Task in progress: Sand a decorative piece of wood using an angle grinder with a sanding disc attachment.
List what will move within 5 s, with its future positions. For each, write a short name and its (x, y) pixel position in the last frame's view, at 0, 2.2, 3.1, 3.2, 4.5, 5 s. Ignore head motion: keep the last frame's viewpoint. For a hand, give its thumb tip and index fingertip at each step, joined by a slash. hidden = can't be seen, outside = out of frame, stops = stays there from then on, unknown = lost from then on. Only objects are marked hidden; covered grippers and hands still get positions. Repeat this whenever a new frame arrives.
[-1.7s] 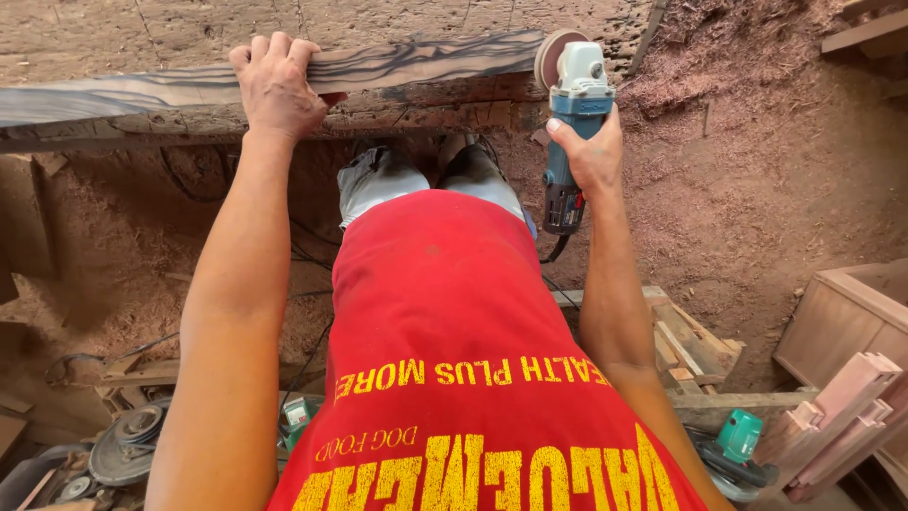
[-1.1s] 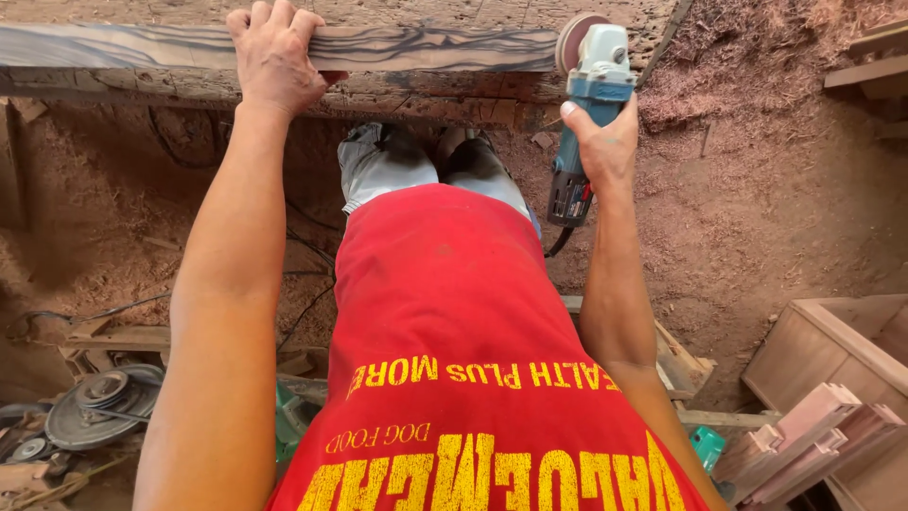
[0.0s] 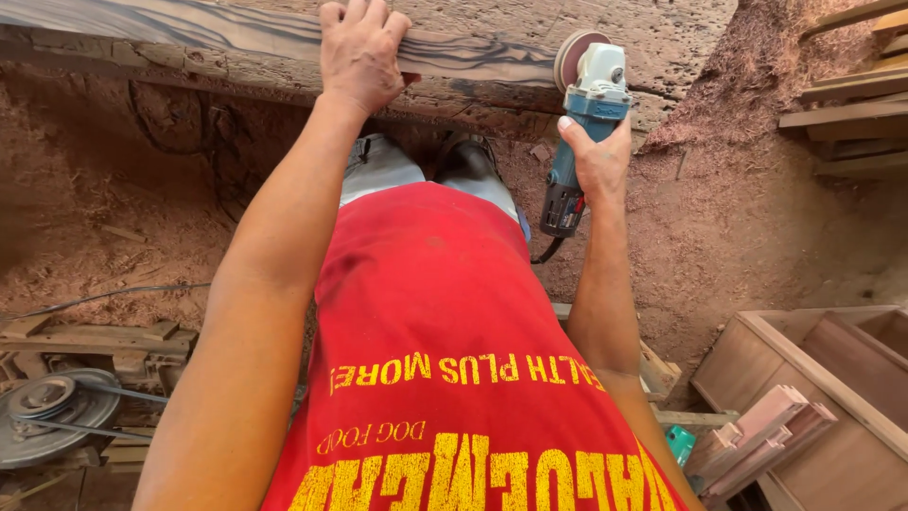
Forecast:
blue angle grinder with sanding disc: (585, 125) (496, 118) (624, 176) (628, 194) (581, 146) (533, 136)
long wavy dark-grained wood piece: (340, 40) hidden hidden outside (283, 44) (286, 43)
right hand: (564, 121)/(596, 98) (467, 128)/(513, 91) (614, 165)/(638, 155) (620, 186)/(640, 177) (564, 145)/(591, 119) (509, 144)/(540, 116)

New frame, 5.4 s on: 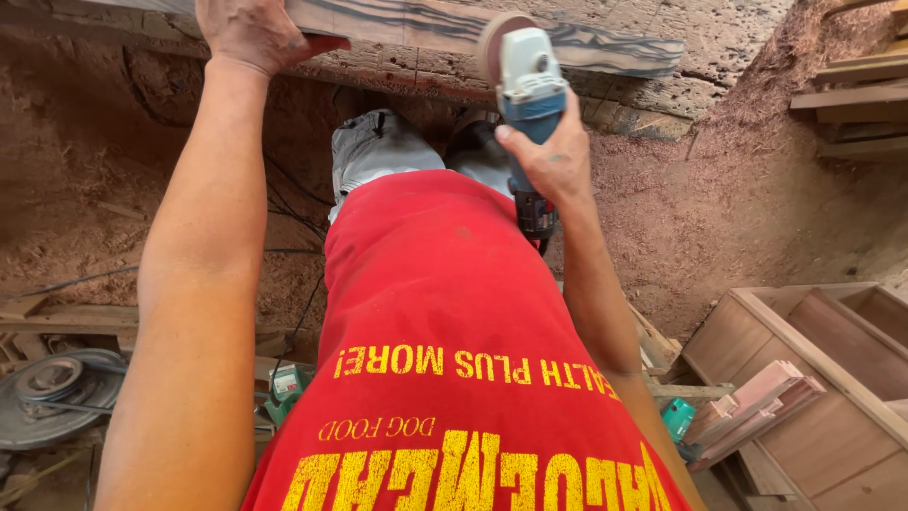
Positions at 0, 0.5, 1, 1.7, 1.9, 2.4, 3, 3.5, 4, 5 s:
blue angle grinder with sanding disc: (528, 116) (582, 131) (595, 139) (544, 123) (587, 126) (656, 134) (571, 111) (530, 108) (581, 112) (478, 85)
long wavy dark-grained wood piece: (314, 8) (319, 7) (318, 7) (318, 9) (309, 1) (300, 4) (293, 9) (292, 13) (286, 9) (293, 12)
right hand: (505, 132)/(550, 84) (556, 134)/(599, 104) (573, 137)/(607, 116) (521, 131)/(574, 93) (565, 128)/(610, 101) (647, 122)/(673, 105) (546, 109)/(581, 83) (505, 111)/(542, 76) (561, 110)/(593, 83) (446, 95)/(485, 56)

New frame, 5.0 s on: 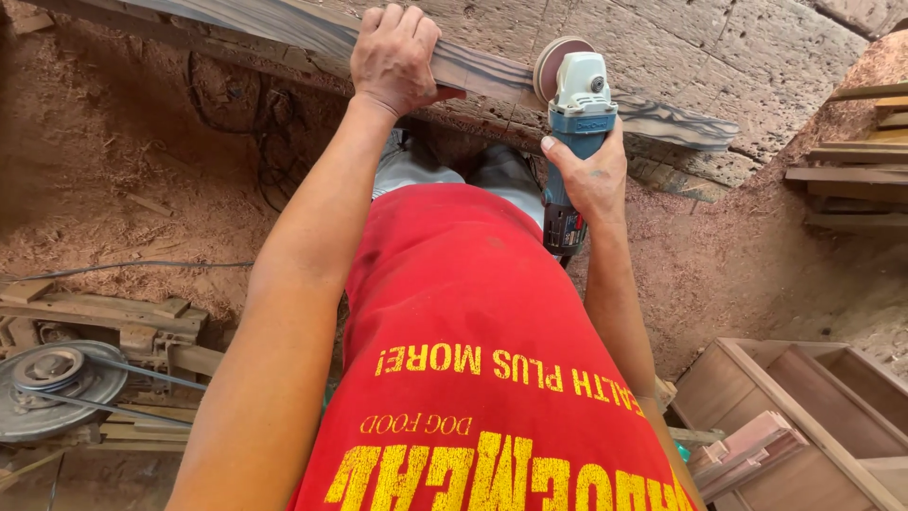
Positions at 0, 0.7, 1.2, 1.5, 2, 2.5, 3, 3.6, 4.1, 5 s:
blue angle grinder with sanding disc: (576, 136) (635, 170) (654, 187) (631, 172) (578, 154) (622, 172) (671, 192) (731, 211) (695, 195) (654, 186)
long wavy dark-grained wood piece: (418, 57) (424, 56) (443, 51) (475, 60) (477, 54) (440, 57) (425, 59) stops
left hand: (450, 69)/(427, 44) (447, 57)/(426, 39) (487, 71)/(447, 32) (515, 91)/(478, 43) (510, 92)/(485, 38) (483, 87)/(451, 33) (470, 89)/(442, 38) (466, 91)/(441, 34) (469, 97)/(439, 41) (468, 98)/(442, 39)
right hand: (548, 142)/(584, 112) (617, 163)/(648, 144) (646, 181)/(669, 167) (614, 166)/(642, 150) (560, 157)/(608, 130) (607, 171)/(645, 152) (664, 187)/(689, 176) (738, 196)/(741, 191) (692, 189)/(706, 180) (643, 188)/(677, 169)

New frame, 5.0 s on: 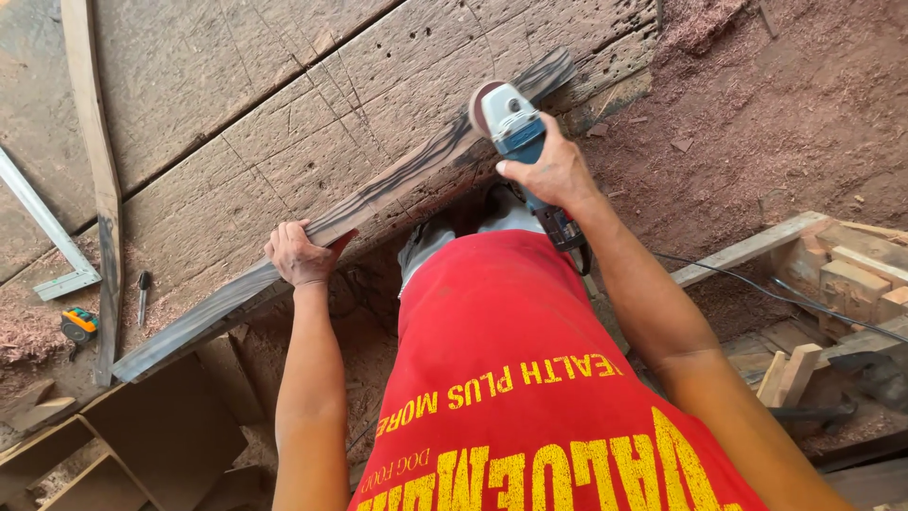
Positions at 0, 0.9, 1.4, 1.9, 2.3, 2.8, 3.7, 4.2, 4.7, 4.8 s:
blue angle grinder with sanding disc: (522, 152) (656, 93) (697, 108) (589, 158) (516, 167) (287, 294) (208, 416) (214, 458) (391, 175) (404, 140)
long wavy dark-grained wood piece: (329, 227) (329, 217) (329, 201) (294, 180) (261, 209) stops
left hand: (357, 230)/(306, 225) (344, 228)/(296, 220) (350, 213)/(306, 200) (325, 182)/(283, 166) (475, 202)/(452, 154) (560, 212)/(536, 139) (548, 192)/(548, 161) (527, 177)/(499, 148) (389, 229)/(363, 222) (371, 251)/(352, 253)
right hand: (502, 169)/(538, 113) (594, 101)/(630, 80) (652, 100)/(673, 84) (630, 101)/(639, 93) (626, 84)/(631, 71) (547, 71)/(564, 18) (530, 23)/(508, 19) (492, 75)/(511, 29) (579, 12)/(566, 1) outside

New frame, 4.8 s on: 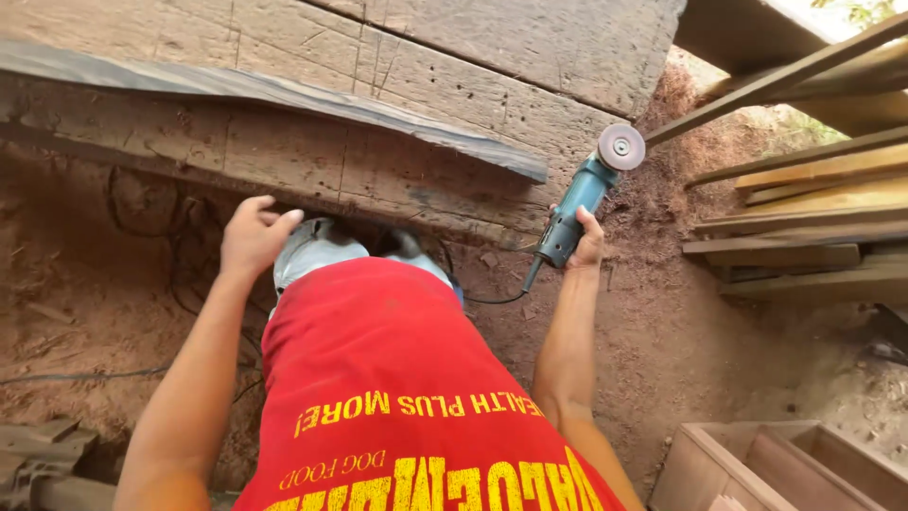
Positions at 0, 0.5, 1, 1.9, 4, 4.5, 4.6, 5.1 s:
blue angle grinder with sanding disc: (589, 192) (595, 188) (588, 186) (585, 167) stops
long wavy dark-grained wood piece: (241, 84) (241, 84) (241, 84) (275, 125) outside outside outside outside
left hand: (301, 218)/(273, 204) (262, 257)/(238, 252) (190, 169)/(179, 172) (181, 131)/(205, 129) unknown
right hand: (581, 209)/(568, 198) (573, 203)/(594, 209) (578, 202)/(623, 203) (446, 136)/(456, 95) (301, 22)/outside unknown

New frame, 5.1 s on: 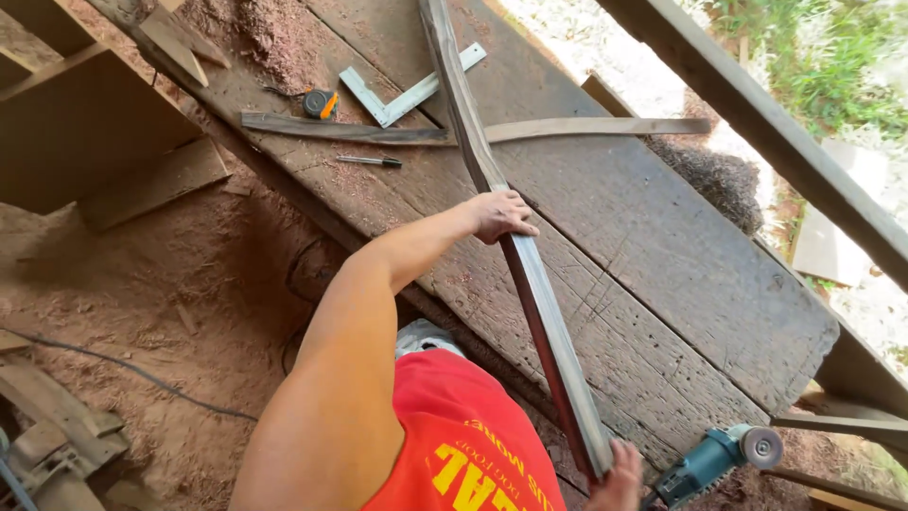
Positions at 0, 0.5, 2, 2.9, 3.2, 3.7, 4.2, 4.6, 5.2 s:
long wavy dark-grained wood piece: (492, 192) (476, 175) (486, 238) (487, 234) (483, 233) (480, 232) (481, 223) (479, 218) (486, 221)
left hand: (502, 240)/(536, 239) (467, 214)/(450, 191) (517, 311)/(498, 281) (517, 315)/(497, 281) (516, 323)/(503, 291) (506, 324)/(507, 300) (499, 298)/(524, 303) (498, 294)/(521, 301) (520, 306)/(514, 301)
right hand: (610, 459)/(617, 441) (545, 395)/(562, 382) (564, 383)/(534, 368) (562, 378)/(538, 367) (533, 384)/(533, 366) (524, 387)/(539, 366) (516, 387)/(530, 363) (511, 395)/(537, 360) (523, 383)/(528, 369)

